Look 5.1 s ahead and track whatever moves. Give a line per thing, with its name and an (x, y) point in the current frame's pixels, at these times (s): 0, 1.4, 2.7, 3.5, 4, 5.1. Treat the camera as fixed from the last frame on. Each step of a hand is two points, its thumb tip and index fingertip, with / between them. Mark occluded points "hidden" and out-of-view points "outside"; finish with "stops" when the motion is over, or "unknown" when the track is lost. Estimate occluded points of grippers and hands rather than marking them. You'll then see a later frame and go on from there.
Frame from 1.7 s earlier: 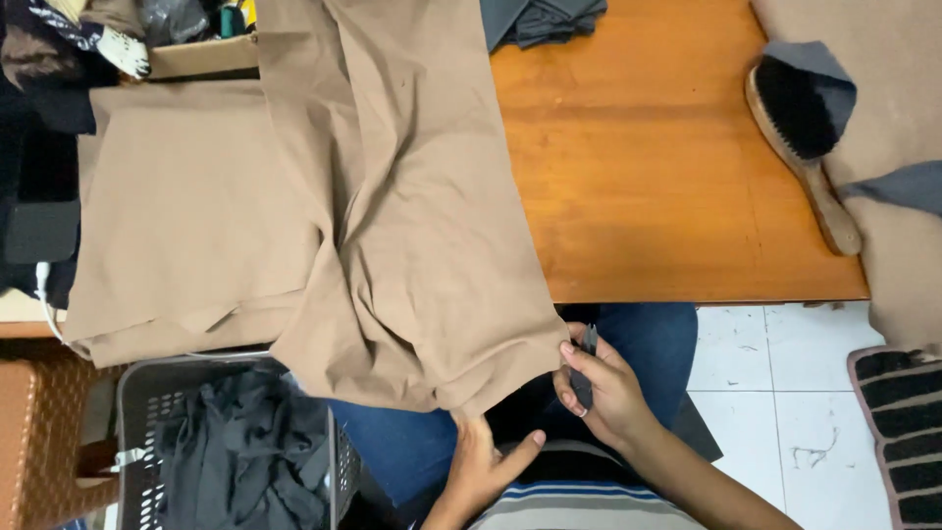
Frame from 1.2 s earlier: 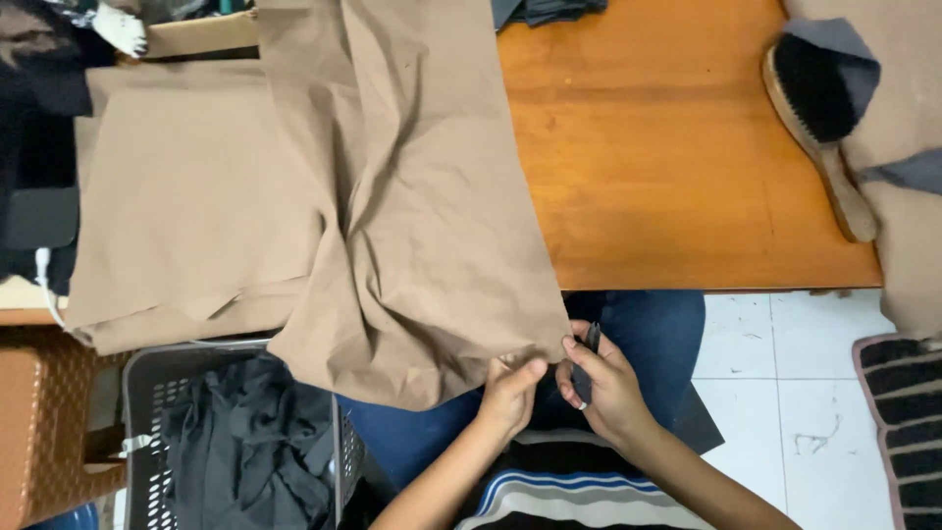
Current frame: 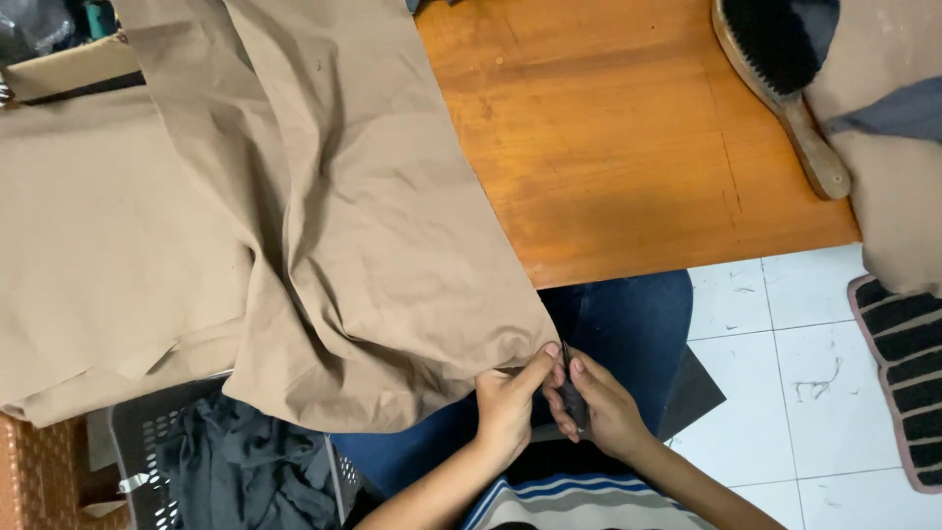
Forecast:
left hand: (553, 346)/(553, 373) (520, 340)/(525, 322) (568, 334)/(573, 343) (550, 342)/(554, 365) (539, 349)/(541, 347) (538, 350)/(541, 364)

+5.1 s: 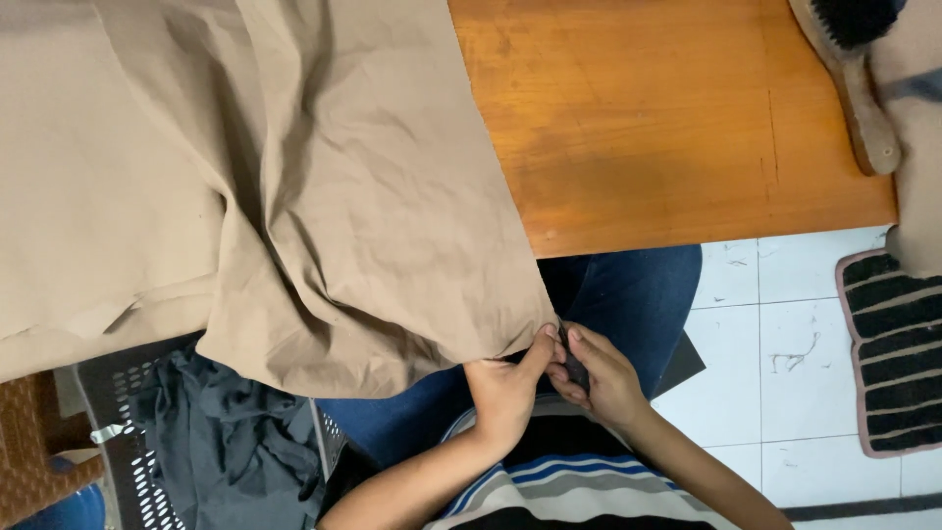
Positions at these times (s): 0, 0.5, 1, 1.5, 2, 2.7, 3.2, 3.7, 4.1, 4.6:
long tan fabric piece: (350, 158) (346, 157) (346, 155) (341, 153) (334, 155) (334, 147) (329, 147) (332, 154) stops
black thread snips: (573, 362) (577, 356) (572, 344) (577, 361) (577, 362) (579, 376) (577, 377) (586, 382) (601, 373) (592, 366)
left hand: (551, 328)/(554, 343) (561, 332)/(546, 323) (555, 328)/(554, 322) (560, 333)/(557, 323) (558, 331)/(559, 346) (559, 332)/(556, 325) (562, 336)/(557, 327) (541, 328)/(544, 339) (543, 332)/(559, 327) (576, 342)/(568, 346)
right hand: (572, 329)/(561, 362) (582, 312)/(555, 362) (570, 354)/(554, 364) (571, 341)/(567, 349) (592, 339)/(571, 337) (590, 358)/(566, 392) (586, 364)/(564, 396) (591, 349)/(570, 387) (623, 343)/(572, 377) (621, 326)/(573, 377)

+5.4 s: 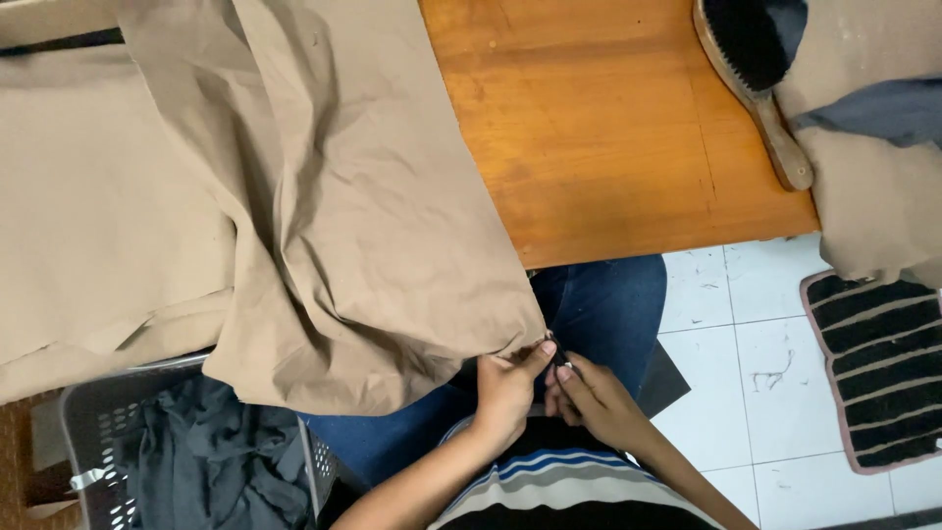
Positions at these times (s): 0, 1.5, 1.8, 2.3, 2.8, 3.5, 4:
left hand: (552, 345)/(548, 337) (555, 343)/(556, 335) (522, 325)/(524, 335) (545, 323)/(538, 326) (543, 320)/(530, 313) (548, 327)/(534, 320) (542, 328)/(532, 334)
right hand: (560, 371)/(550, 386) (583, 335)/(533, 340) (569, 339)/(548, 363) (568, 336)/(552, 365) (567, 329)/(553, 361) (564, 330)/(556, 365) (557, 330)/(551, 368)

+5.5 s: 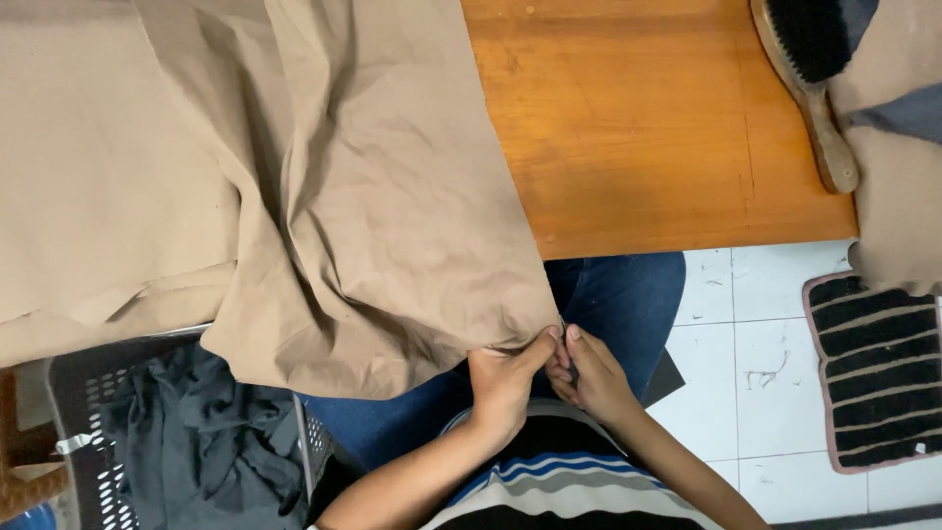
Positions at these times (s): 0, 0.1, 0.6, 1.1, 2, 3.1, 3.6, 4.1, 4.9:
long tan fabric piece: (365, 162) (365, 161) (364, 161) (363, 162) (369, 175) (333, 163) (342, 198) (348, 195) (371, 194)
black thread snips: (570, 358) (569, 358) (569, 357) (583, 338) (575, 337) (561, 335) (566, 322) (550, 326) (567, 374)
left hand: (555, 330)/(552, 344) (555, 331)/(548, 337) (553, 331)/(552, 337) (546, 328)/(532, 308) (516, 364)/(496, 324) (463, 391)/(455, 384) unknown
right hand: (571, 327)/(564, 366) (571, 326)/(563, 366) (569, 325)/(560, 365) (601, 313)/(562, 334) (547, 338)/(549, 347) (544, 347)/(544, 351) (548, 326)/(548, 329) (532, 335)/(532, 331) (546, 376)/(545, 382)

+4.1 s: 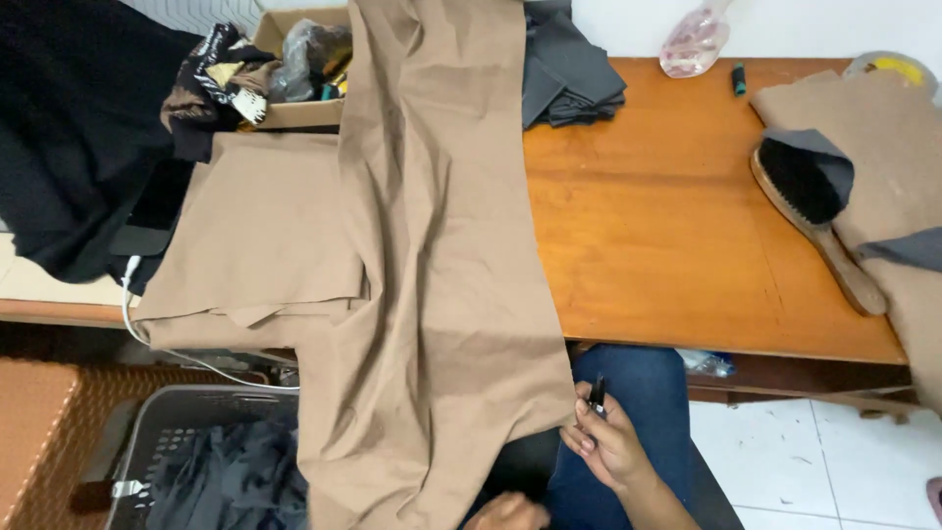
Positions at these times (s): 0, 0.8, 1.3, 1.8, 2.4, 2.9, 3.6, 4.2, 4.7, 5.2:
long tan fabric piece: (442, 261) (458, 264) (466, 269) (474, 276) (473, 278) stops
black thread snips: (596, 397) (612, 453) (606, 511) (607, 523) (605, 517) stops
left hand: (540, 523)/(539, 525) (574, 420)/(572, 417) (577, 451)/(569, 450) (587, 467)/(591, 467) (579, 469)/(568, 444) (583, 472)/(587, 460) (575, 473)/(567, 454) (589, 476)/(582, 490) stops
right hand: (578, 404)/(578, 400) (591, 451)/(589, 460) (609, 479)/(594, 514) (611, 492)/(595, 527) (607, 485)/(592, 520) (610, 486)/(595, 522) (606, 484)/(594, 521) (604, 483)/(592, 517) stops

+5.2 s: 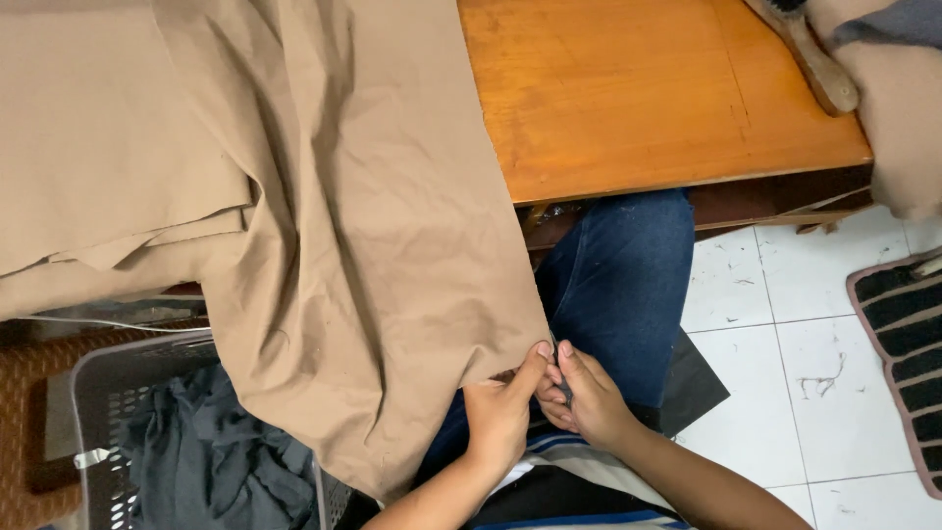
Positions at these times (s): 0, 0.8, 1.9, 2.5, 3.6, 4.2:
right hand: (561, 341)/(555, 385) (560, 340)/(552, 381) (557, 338)/(553, 382) (557, 339)/(550, 385) (561, 334)/(549, 376) (561, 338)/(528, 340)

